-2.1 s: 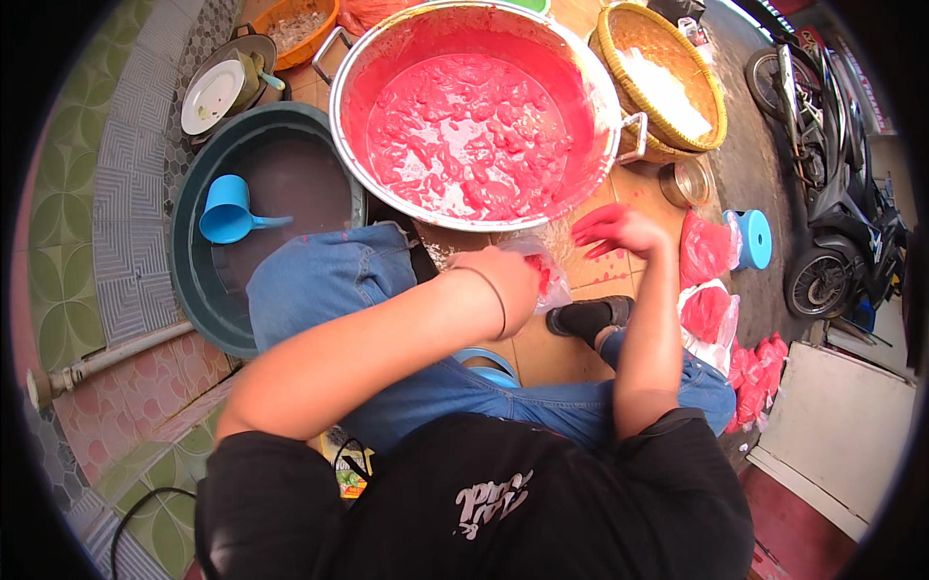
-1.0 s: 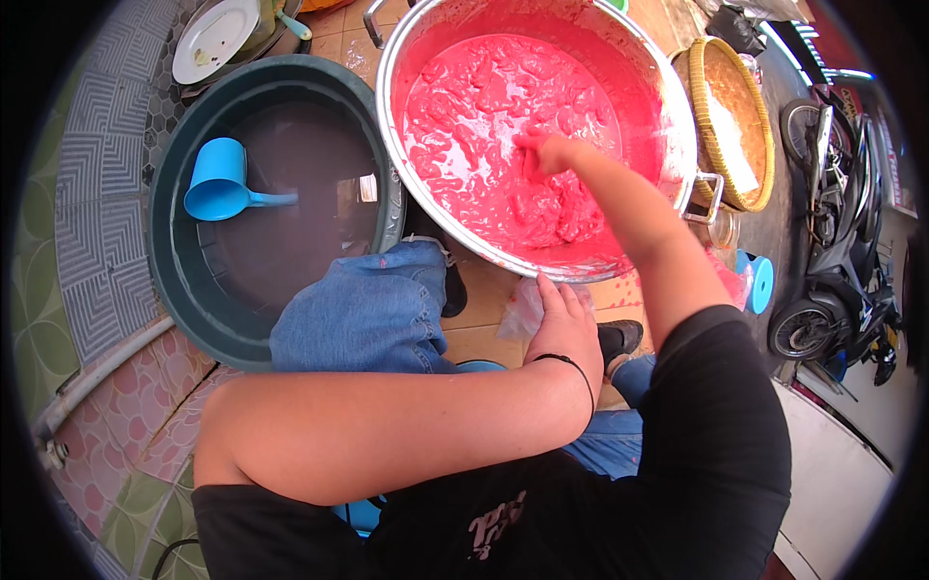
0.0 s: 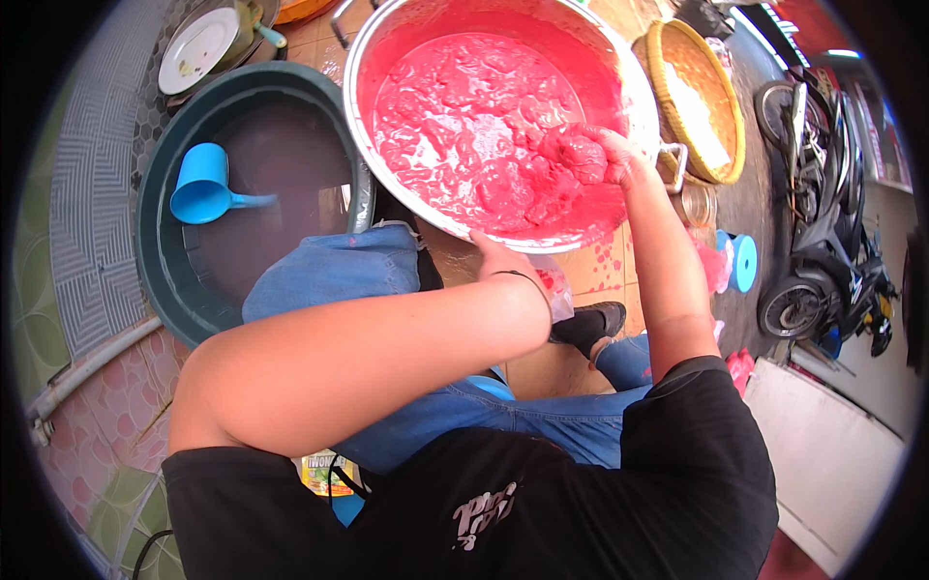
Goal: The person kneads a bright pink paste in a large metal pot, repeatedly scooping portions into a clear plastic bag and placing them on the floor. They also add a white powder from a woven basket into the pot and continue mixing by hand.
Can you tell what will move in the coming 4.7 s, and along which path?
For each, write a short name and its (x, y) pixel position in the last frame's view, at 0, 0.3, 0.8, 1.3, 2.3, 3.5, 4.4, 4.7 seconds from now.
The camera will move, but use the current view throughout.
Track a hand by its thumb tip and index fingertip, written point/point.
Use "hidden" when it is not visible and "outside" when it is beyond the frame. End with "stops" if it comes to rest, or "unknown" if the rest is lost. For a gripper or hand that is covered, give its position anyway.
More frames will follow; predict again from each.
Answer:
clear plastic bag of pink mixture: (553, 289) (553, 289) (553, 289) (553, 289) (553, 289) (553, 289) (553, 289) (499, 276)
handful of pink-coated pieces: (578, 155) (617, 196) (543, 284) hidden hidden hidden hidden hidden
handful of pink-coated pieces: hidden hidden hidden hidden hidden (487, 112) (581, 271) (532, 278)
left hand: (516, 324)/(518, 279) (472, 380)/(468, 337) (471, 373)/(461, 338) (477, 380)/(487, 334) (509, 387)/(531, 340) (521, 381)/(535, 339) (463, 359)/(457, 334) (462, 273)/(447, 260)
right hand: (573, 127)/(559, 131) (627, 162)/(601, 168) (548, 262)/(534, 267) (569, 274)/(558, 273) (495, 173)/(476, 159) (493, 105)/(480, 100) (590, 277)/(577, 253) (530, 291)/(530, 286)

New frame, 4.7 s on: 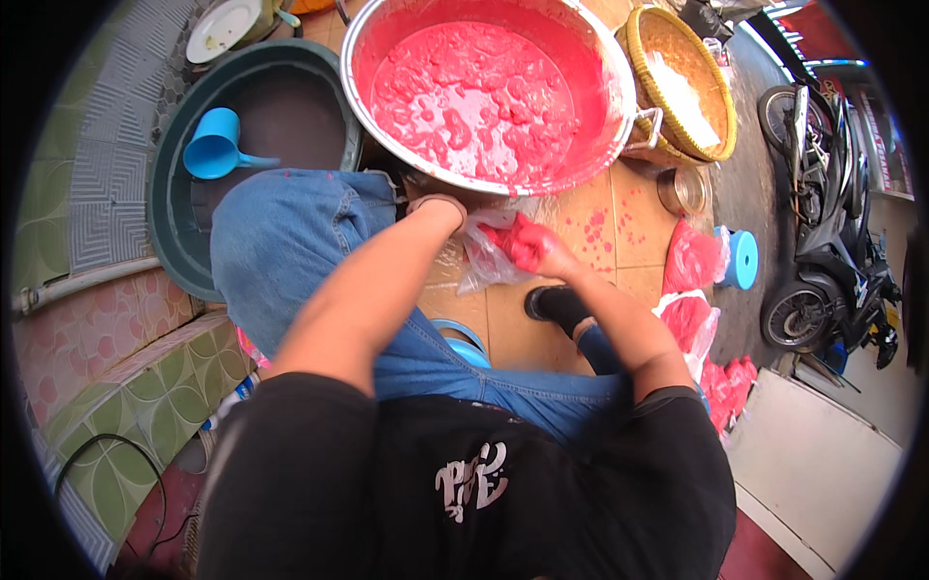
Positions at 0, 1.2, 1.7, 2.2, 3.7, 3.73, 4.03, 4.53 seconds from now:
clear plastic bag of pink mixture: (491, 246) (516, 232) (528, 243) (519, 232) stops
handful of pink-coated pieces: hidden hidden hidden hidden (507, 88) (520, 94) (596, 190) (518, 231)
left hand: (453, 239)/(441, 227) (494, 217)/(485, 205) (475, 260)/(468, 218) (486, 287)/(484, 265) (463, 295)/(474, 255) (461, 298)/(471, 258) (449, 340)/(450, 312) (442, 329)/(445, 300)
right hand: (517, 256)/(517, 251) (517, 245)/(517, 240) (548, 242)/(545, 242) (474, 131)/(474, 130) (479, 82)/(468, 85) (497, 86)/(486, 88) (587, 195)/(567, 184) (509, 238)/(508, 225)

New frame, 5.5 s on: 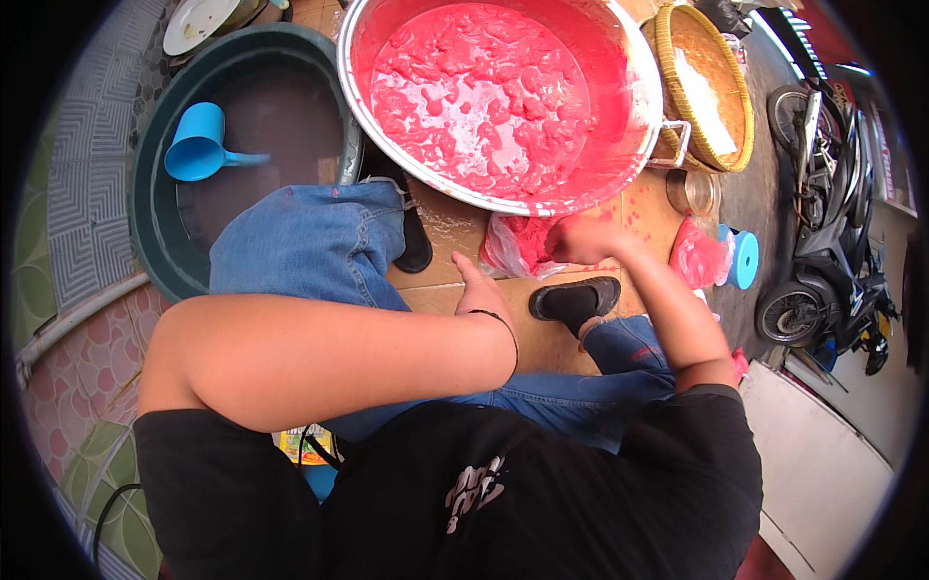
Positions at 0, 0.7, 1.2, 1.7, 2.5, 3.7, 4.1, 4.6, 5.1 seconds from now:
handful of pink-coated pieces: hidden hidden hidden hidden hidden (650, 208) (543, 231) hidden hidden
left hand: (473, 355)/(488, 308) (500, 317)/(521, 272) (509, 331)/(527, 285) (510, 343)/(530, 292) (505, 340)/(525, 291) (469, 347)/(474, 316) (472, 341)/(477, 308) (477, 337)/(482, 300) (491, 352)/(510, 305)
right hand: (568, 263)/(564, 257) (498, 133)/(492, 114) (485, 102)/(501, 89) (490, 144)/(486, 150) (504, 162)/(500, 156) (660, 186)/(629, 169) (544, 225)/(538, 221) (530, 243)/(537, 245) (524, 137)/(522, 141)

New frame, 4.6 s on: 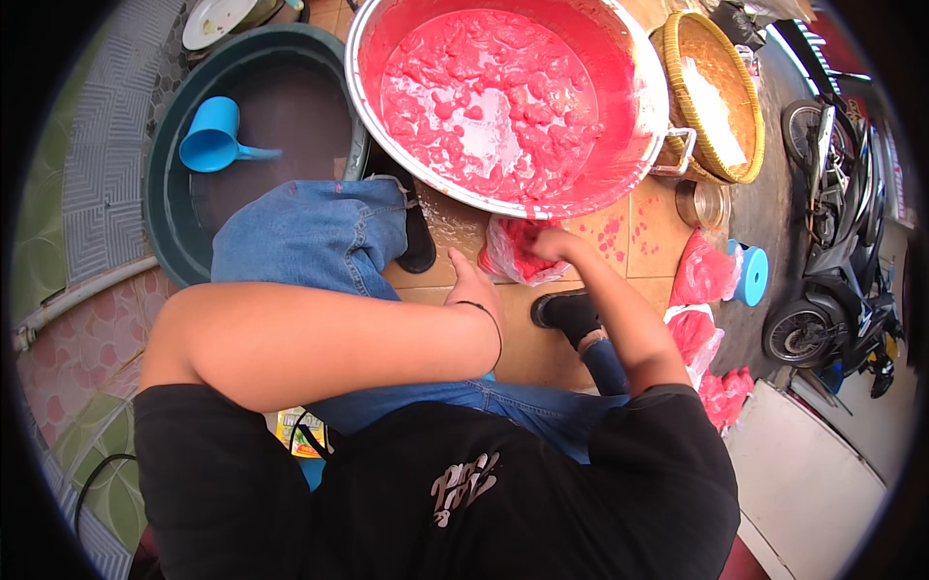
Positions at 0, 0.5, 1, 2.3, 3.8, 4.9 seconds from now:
handful of pink-coated pieces: hidden hidden hidden hidden (624, 187) (510, 233)
left hand: (465, 338)/(472, 302) (474, 352)/(496, 306) (483, 327)/(502, 284) (480, 334)/(500, 298) (437, 344)/(455, 298) (486, 213)/(482, 214)
right hand: (527, 248)/(535, 250) (515, 140)/(514, 144) (450, 171)/(435, 150) (419, 172)/(427, 177) (662, 190)/(610, 158) (495, 265)/(487, 257)

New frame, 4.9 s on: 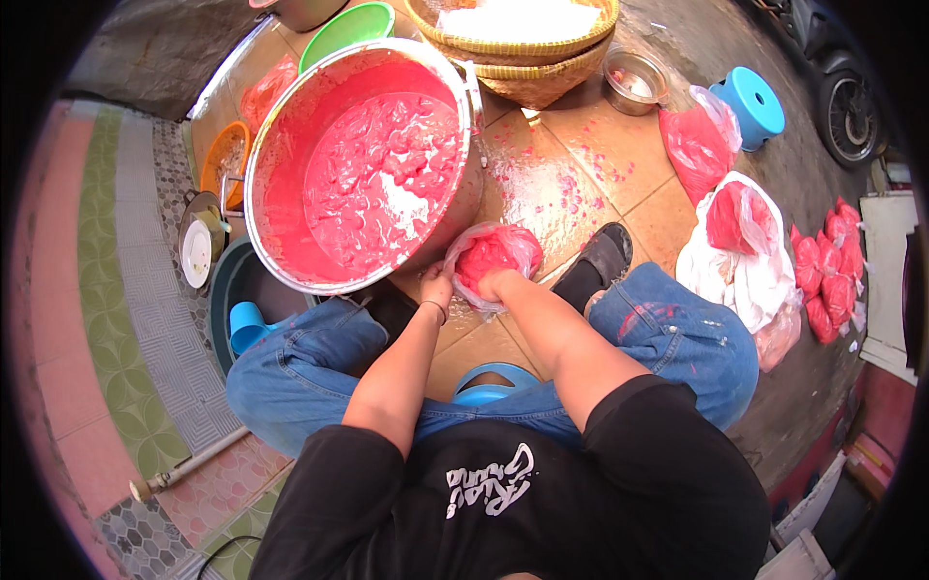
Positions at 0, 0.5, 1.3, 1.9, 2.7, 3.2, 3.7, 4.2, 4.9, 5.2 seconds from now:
handful of pink-coated pieces: hidden hidden hidden hidden hidden hidden hidden (354, 194) (456, 199) (511, 244)
left hand: (450, 262)/(452, 263) (462, 284)/(441, 258) (425, 342)/(420, 313) (421, 331)/(420, 299) (424, 321)/(423, 293) (418, 346)/(426, 311) (410, 362)/(417, 314) (430, 372)/(438, 334) (451, 377)/(454, 351) (451, 376)/(453, 349)
right hand: (490, 296)/(485, 293) (486, 272)/(487, 267) (378, 146)/(383, 149) (397, 174)/(393, 167) (360, 216)/(362, 208) (339, 222)/(325, 217) (372, 237)/(371, 231) (338, 191)/(346, 199) (447, 197)/(430, 189) (500, 248)/(503, 238)

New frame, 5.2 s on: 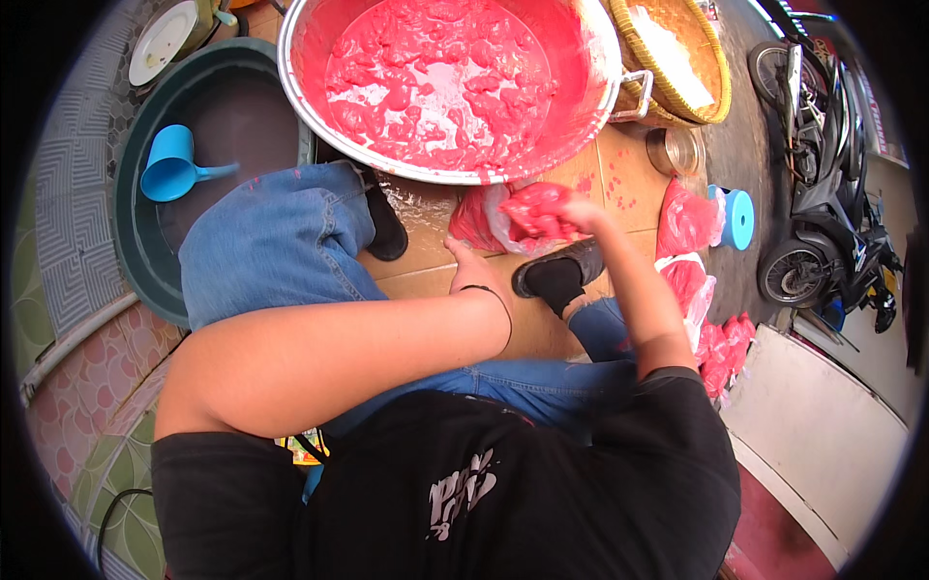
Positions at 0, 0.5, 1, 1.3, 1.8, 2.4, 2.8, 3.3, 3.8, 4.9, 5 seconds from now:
clear plastic bag of pink mixture: (498, 220) (504, 220) (484, 208) (484, 208) (484, 208) (503, 218) (512, 223) (522, 217) (519, 216) (528, 215) (528, 215)
handful of pink-coated pieces: hidden hidden hidden hidden hidden hidden (422, 62) (594, 90) (595, 189) hidden hidden
left hand: (477, 319)/(475, 289) (465, 306)/(466, 273) (453, 252)/(445, 242) (477, 242)/(472, 240) (488, 226)/(486, 226) (496, 231)/(494, 233) (501, 232)/(500, 232) (501, 196)/(492, 199) (494, 183)/(486, 188) (480, 266)/(476, 221) (486, 264)/(486, 227)
right hand: (534, 210)/(529, 200) (515, 213)/(518, 200) (480, 88)/(474, 86) (394, 105)/(390, 94) (405, 82)/(406, 72) (364, 96)/(372, 64) (421, 54)/(413, 65) (626, 78)/(582, 58) (612, 184)/(599, 167) (572, 83)/(562, 88) (538, 59)/(534, 64)

